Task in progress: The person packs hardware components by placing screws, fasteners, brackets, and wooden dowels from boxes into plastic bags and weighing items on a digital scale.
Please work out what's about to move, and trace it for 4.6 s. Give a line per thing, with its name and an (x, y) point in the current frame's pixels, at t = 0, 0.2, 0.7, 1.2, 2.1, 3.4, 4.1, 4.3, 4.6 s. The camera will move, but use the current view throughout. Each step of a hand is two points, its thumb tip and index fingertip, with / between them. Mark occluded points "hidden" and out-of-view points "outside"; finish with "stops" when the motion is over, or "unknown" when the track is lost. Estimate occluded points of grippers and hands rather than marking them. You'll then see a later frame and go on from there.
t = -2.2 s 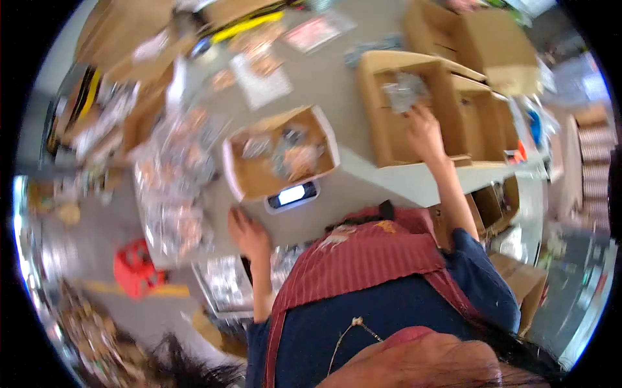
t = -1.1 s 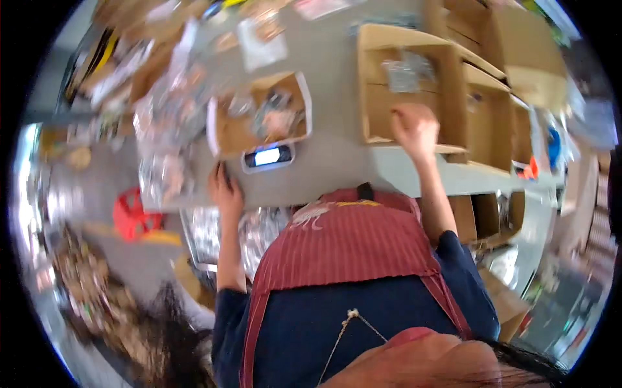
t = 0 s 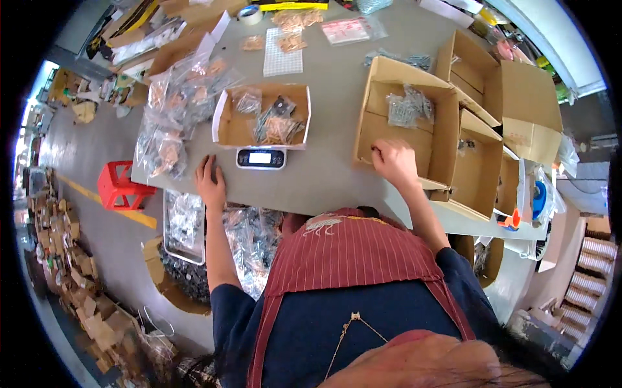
clear zip bag: hidden hidden (373, 31) (373, 42) (393, 12) outside (285, 220) (287, 227) (278, 224)
left hand: (218, 169)/(213, 156) (219, 168)/(213, 156) (219, 173)/(210, 159) (219, 174)/(209, 160) (219, 169)/(210, 156) (220, 172)/(209, 159) (283, 208)/(278, 195) (284, 218)/(279, 201) (259, 216)/(252, 203)
right hand: (377, 150)/(379, 149) (377, 149)/(375, 145) (392, 32)/(386, 28) (370, 35)/(372, 39) (405, 14)/(400, 13) (407, 9)/(406, 14) (313, 203)/(307, 195) (303, 214)/(296, 206) (297, 219)/(297, 214)

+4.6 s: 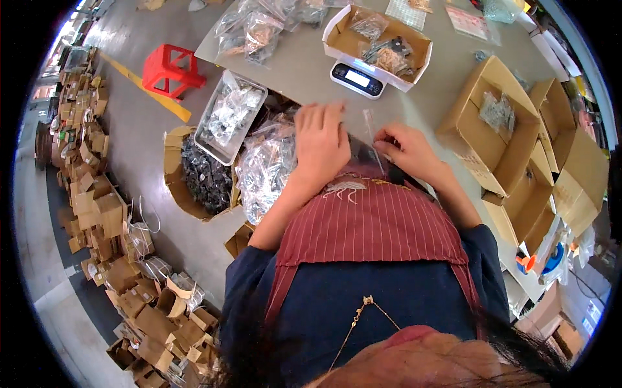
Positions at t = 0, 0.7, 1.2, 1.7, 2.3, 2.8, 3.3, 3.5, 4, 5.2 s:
clear zip bag: (367, 141) (373, 139) (365, 128) (364, 121) (353, 107) (314, 73) (322, 74) (336, 70) (355, 75) (365, 78)
small bag of silver nails: (369, 25) (369, 25) (369, 25) (369, 25) (369, 25) (369, 25) (369, 26) (359, 31) (363, 77) hidden
left hand: (349, 125)/(351, 108) (367, 140)/(366, 142) (364, 132)/(360, 129) (363, 129)/(365, 128) (335, 110)/(332, 99) (290, 75)/(288, 66) (312, 76)/(313, 71) (324, 70)/(325, 68) (342, 74)/(347, 77) (353, 74)/(359, 67)
right hand: (380, 148)/(381, 143) (374, 149)/(373, 152) (377, 137)/(385, 134) (373, 136)/(376, 135) (371, 111)/(370, 104) (374, 65)/(377, 55) (379, 22)/(380, 26) (381, 18)/(375, 21) (388, 77)/(374, 70) (413, 53)/(398, 46)

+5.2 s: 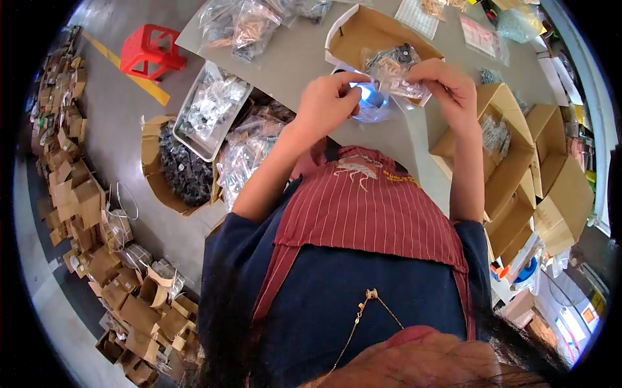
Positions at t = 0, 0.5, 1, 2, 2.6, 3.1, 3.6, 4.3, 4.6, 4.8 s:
clear zip bag: (372, 103) (377, 103) (372, 103) (366, 102) (359, 103) (359, 110) (370, 104) (372, 102) (363, 102) (366, 101)
small bag of wooden dowels: hidden hidden (390, 55) (363, 105) (355, 105) hidden hidden hidden hidden hidden
small bag of grey screws: (397, 78) (380, 101) hidden hidden hidden hidden hidden hidden hidden hidden
small bag of black brackets: (405, 54) (405, 54) hidden hidden (406, 45) (361, 111) hidden hidden hidden hidden
small bag of bluish screws: (378, 63) (378, 63) (378, 63) (378, 63) (378, 63) (378, 63) (378, 63) (377, 62) (384, 59) (376, 85)
left hand: (356, 91)/(363, 82) (360, 95)/(370, 85) (352, 97)/(361, 84) (348, 100)/(353, 79) (343, 97)/(346, 76) (351, 98)/(354, 76) (348, 104)/(354, 79) (352, 104)/(357, 80) (344, 100)/(346, 77) (347, 97)/(348, 74)
right hand: (429, 81)/(415, 72) (398, 82)/(383, 74) (396, 58)/(402, 49) (392, 70)/(383, 66) (418, 49)/(416, 41) (372, 108)/(365, 101) (389, 63)/(388, 64) (386, 62)/(385, 42) (394, 72)/(393, 56) (403, 89)/(390, 75)

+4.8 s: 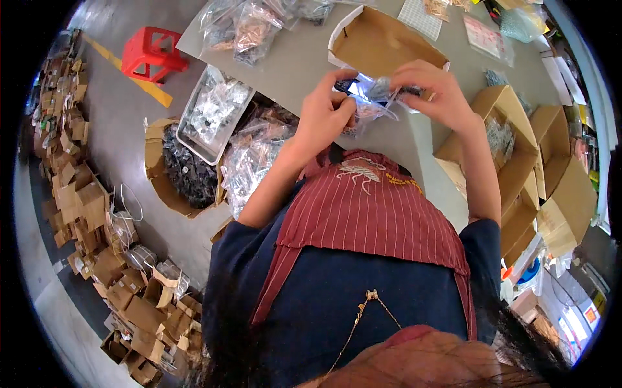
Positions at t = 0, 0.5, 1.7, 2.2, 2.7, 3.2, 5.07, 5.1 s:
clear zip bag: (371, 107) (372, 109) (373, 135) (382, 132) (381, 136) (390, 144) (329, 140) (330, 140)
small bag of bluish screws: (382, 90) (381, 106) (372, 140) (386, 135) hidden hidden hidden hidden
left hand: (352, 103)/(353, 78) (352, 104)/(354, 80) (346, 127)/(356, 93) (362, 131)/(367, 108) (377, 127)/(378, 118) (375, 138)/(374, 132) (331, 133)/(330, 128) (330, 134)/(329, 129)
right hand: (409, 95)/(396, 81) (411, 107)/(399, 93) (412, 147)/(400, 139) (417, 150)/(415, 144) (399, 147)/(403, 140) (407, 153)/(411, 145) (349, 136)/(347, 125) (348, 137)/(346, 126)

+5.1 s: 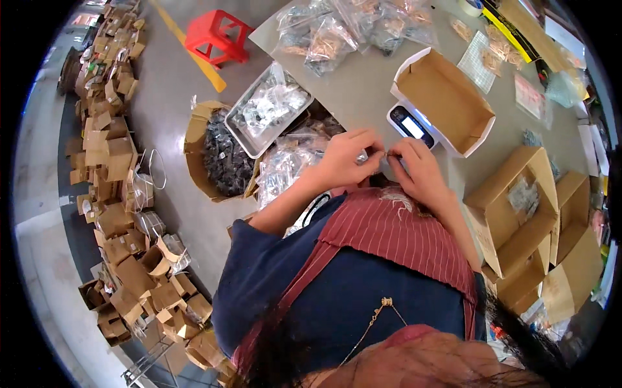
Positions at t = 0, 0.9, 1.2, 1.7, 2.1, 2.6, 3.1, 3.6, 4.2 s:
clear zip bag: (381, 161) (330, 119) (289, 21) (324, 28) (331, 26) (331, 26) (331, 26) hidden hidden
small bag of wooden dowels: (492, 62) (492, 62) (492, 62) (492, 62) (492, 62) (492, 62) (492, 62) (482, 62) (469, 62)
left hand: (379, 157)/(379, 152) (299, 84)/(300, 84) outside (344, 41)/(341, 33) (364, 88)/(372, 87) (362, 108)/(374, 109) (447, 62)/(458, 61) (479, 68)/(491, 59) (476, 77)/(483, 59)
right hand: (394, 163)/(395, 153) (431, 164)/(431, 159) (470, 178)/(471, 173) (498, 200)/(501, 196) (528, 194)/(531, 190) (539, 163)/(540, 158) (537, 156)/(539, 155) (566, 167)/(560, 167) (563, 157)/(560, 156)

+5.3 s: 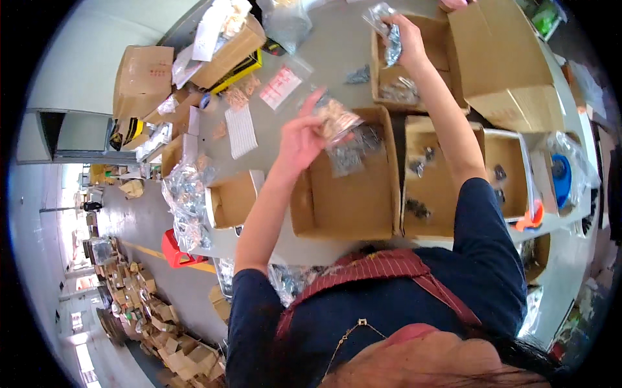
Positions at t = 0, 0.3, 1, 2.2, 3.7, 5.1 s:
small bag of wooden dowels: (336, 120) (399, 173) (356, 204) (335, 214) (223, 199) hidden
small bag of bluish screws: (392, 45) (381, 145) (345, 201) (321, 209) (231, 196) (231, 196)
small bag of silver nails: (377, 16) (380, 130) (324, 199) (298, 220) hidden hidden
small bag of black brackets: (500, 173) (500, 173) (494, 174) hidden (261, 198) (261, 198)
small bag of grey screws: (364, 142) (364, 142) (364, 142) (353, 135) (237, 195) (237, 195)
left hand: (321, 114)/(329, 90) (356, 128)/(396, 128) (330, 194)/(341, 178) (303, 210)/(312, 193) (208, 220)/(204, 212) (274, 109)/(273, 98)
right hand: (391, 20)/(384, 22) (388, 147)/(383, 133) (493, 156)/(500, 155) (362, 140)/(368, 135) (265, 141)/(265, 137) (356, 156)/(362, 137)

